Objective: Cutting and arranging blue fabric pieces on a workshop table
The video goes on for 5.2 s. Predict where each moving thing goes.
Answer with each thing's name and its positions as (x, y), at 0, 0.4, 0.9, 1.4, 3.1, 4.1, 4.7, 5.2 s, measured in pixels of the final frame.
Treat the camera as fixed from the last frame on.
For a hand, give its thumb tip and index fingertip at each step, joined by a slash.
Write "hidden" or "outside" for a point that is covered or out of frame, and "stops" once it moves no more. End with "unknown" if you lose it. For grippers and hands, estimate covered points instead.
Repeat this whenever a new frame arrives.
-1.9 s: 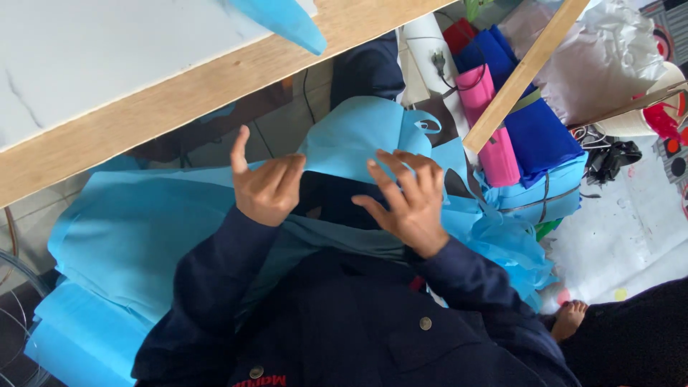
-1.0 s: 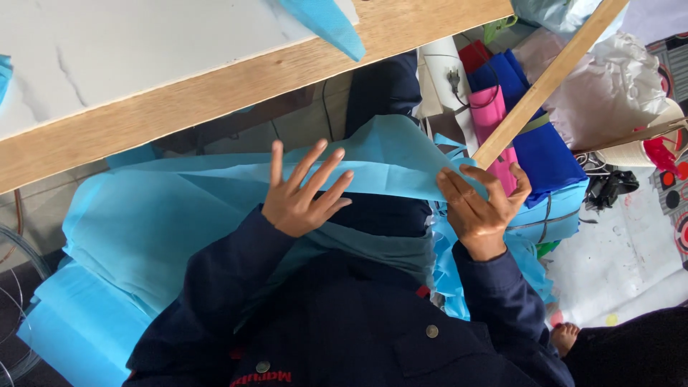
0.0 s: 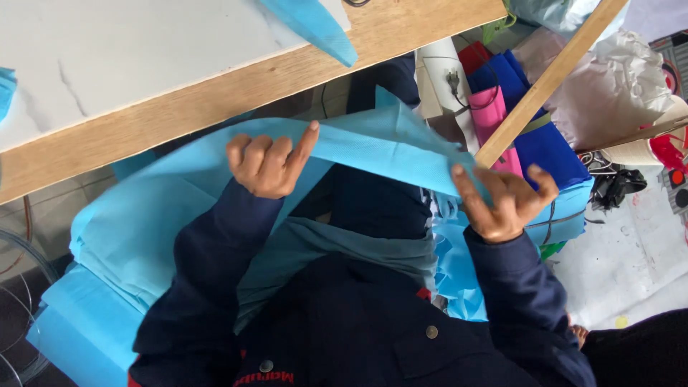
large light blue fabric sheet: (210, 177) (220, 192) (217, 198) (222, 210) (212, 182) (246, 181) (244, 185) (243, 188)
left hand: (311, 130)/(311, 131) (288, 169)/(297, 153) (308, 162)/(273, 137) (344, 194)/(317, 188) (351, 82)/(339, 96) (357, 165)/(351, 168) (365, 171)/(357, 175) (366, 172)/(358, 176)
right hand: (464, 166)/(454, 173) (400, 214)/(387, 207) (380, 214)/(371, 206) (376, 209)/(370, 205) (503, 127)/(526, 148) (394, 223)/(380, 218) (381, 220)/(386, 207) (384, 217)/(390, 206)

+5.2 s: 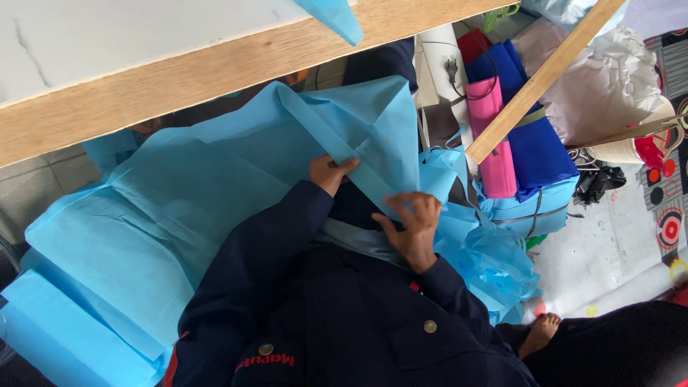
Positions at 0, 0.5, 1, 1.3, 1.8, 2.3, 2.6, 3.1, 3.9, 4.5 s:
left hand: (361, 159)/(352, 163) (361, 160)/(354, 163) (360, 161)/(352, 162) (360, 159)/(354, 159) (358, 159)/(350, 160) (362, 160)/(348, 157) (372, 189)/(368, 189) (341, 154)/(336, 161) (316, 139)/(302, 139) (349, 179)/(342, 164)
right hand: (380, 208)/(387, 196) (386, 202)/(395, 176) (386, 205)/(396, 179) (383, 206)/(382, 194) (374, 198)/(371, 198) (385, 205)/(382, 207) (380, 205)/(378, 207) (382, 215)/(383, 218) (376, 206)/(377, 208) (382, 212)/(377, 210)

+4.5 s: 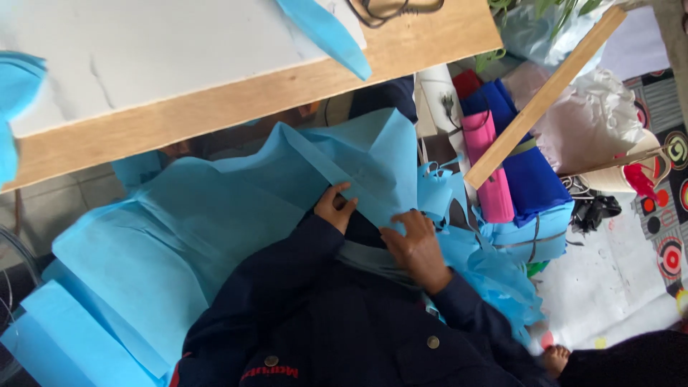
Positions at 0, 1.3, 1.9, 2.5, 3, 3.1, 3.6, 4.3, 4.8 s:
petal-shaped blue fabric piece: (324, 32) (365, 207) (366, 206) (369, 205) (367, 199) stops
left hand: (354, 201)/(348, 188) (350, 203)/(348, 187) (347, 191)/(351, 188) (350, 183)/(356, 186) (355, 197)/(350, 181) stops
right hand: (387, 229)/(382, 227) (382, 219)/(389, 219) (380, 224)/(384, 224) (381, 219)/(387, 210) (381, 202)/(382, 204) (379, 203)/(383, 204) (380, 207)/(384, 205) (379, 208)/(388, 206) (372, 215)/(375, 211)

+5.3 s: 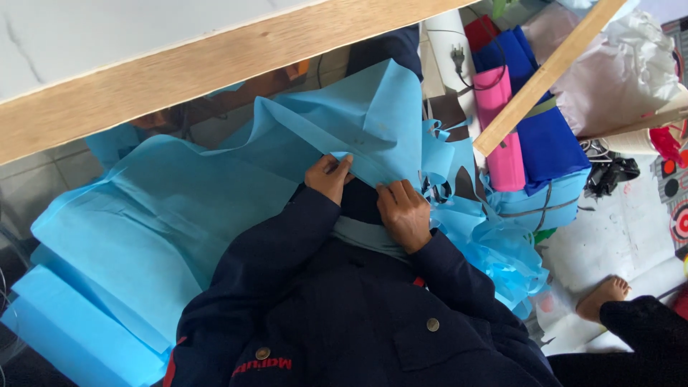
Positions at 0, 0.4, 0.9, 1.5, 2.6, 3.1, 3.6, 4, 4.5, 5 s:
left hand: (353, 158)/(351, 162) (350, 158)/(340, 171) (347, 155)/(338, 163) (359, 166)/(339, 142) (363, 173)/(350, 160) (372, 176)/(351, 156) (369, 175)/(351, 156) (370, 174)/(352, 154) (357, 168)/(352, 158) (343, 158)/(328, 148)
right hand: (381, 187)/(380, 189) (381, 186)/(380, 190) (378, 192)/(372, 190) (380, 186)/(371, 184) (391, 182)/(383, 182) (388, 181)/(380, 187) (387, 179)/(381, 186) (388, 178)/(381, 186) (389, 184)/(383, 194) (387, 193)/(384, 202)

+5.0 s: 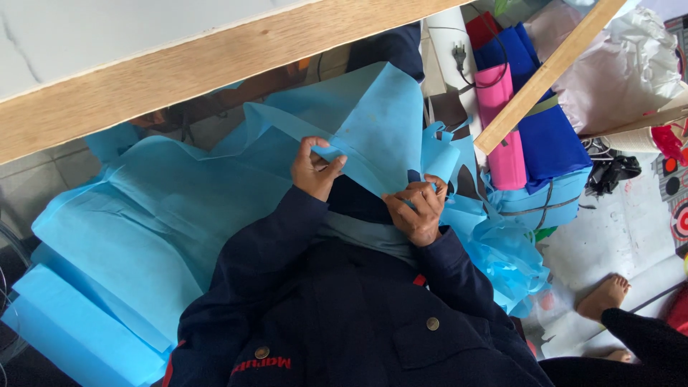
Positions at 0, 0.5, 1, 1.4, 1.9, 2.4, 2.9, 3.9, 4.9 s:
large light blue fabric sheet: (228, 186) (223, 188) (225, 188) (227, 187) (230, 187) (230, 184) (230, 179) (251, 147) (276, 144)
petal-shaped blue fabric piece: (360, 172) (354, 171) (356, 171) (357, 171) (362, 173) (357, 165) (354, 157) (367, 127) (341, 132)
left hand: (343, 157)/(328, 147) (330, 146)/(309, 138) (332, 146)/(335, 149) (349, 163)/(332, 140) (353, 167)/(356, 160) (363, 176)/(348, 153) (364, 170)/(344, 141) (371, 144)/(350, 116) (357, 140)/(326, 114)
right hand: (388, 192)/(385, 201) (385, 195)/(384, 205) (384, 195)/(382, 204) (385, 194)/(384, 205) (393, 185)/(387, 196) (394, 170)/(385, 188) (384, 172)/(378, 176) (398, 145)/(397, 143) (413, 195)/(412, 193)

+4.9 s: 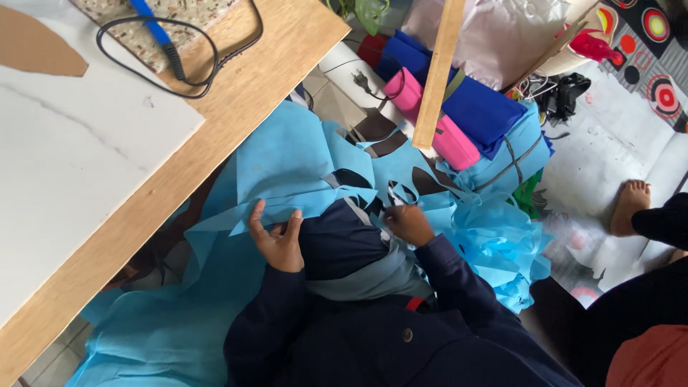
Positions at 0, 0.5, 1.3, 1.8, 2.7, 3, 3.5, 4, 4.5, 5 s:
petal-shaped blue fabric piece: (283, 212) (286, 207) (295, 207) (294, 197) (309, 196) stops
black-handled scissors: (393, 199) (393, 199) (397, 199) (469, 255) (357, 238) (355, 225) stops
left hand: (299, 211)/(263, 203) (299, 208)/(264, 200) (312, 205)/(277, 196) (307, 194)/(277, 184) (326, 195)/(288, 185) stops
right hand: (387, 218)/(386, 217) (406, 166)/(413, 155) (401, 208)/(409, 193) (485, 280)/(490, 267) (368, 268)/(351, 243) (360, 255)/(350, 233) (356, 254)/(348, 229) (355, 255)/(348, 228) (355, 258)/(348, 229) (350, 260)/(347, 229)

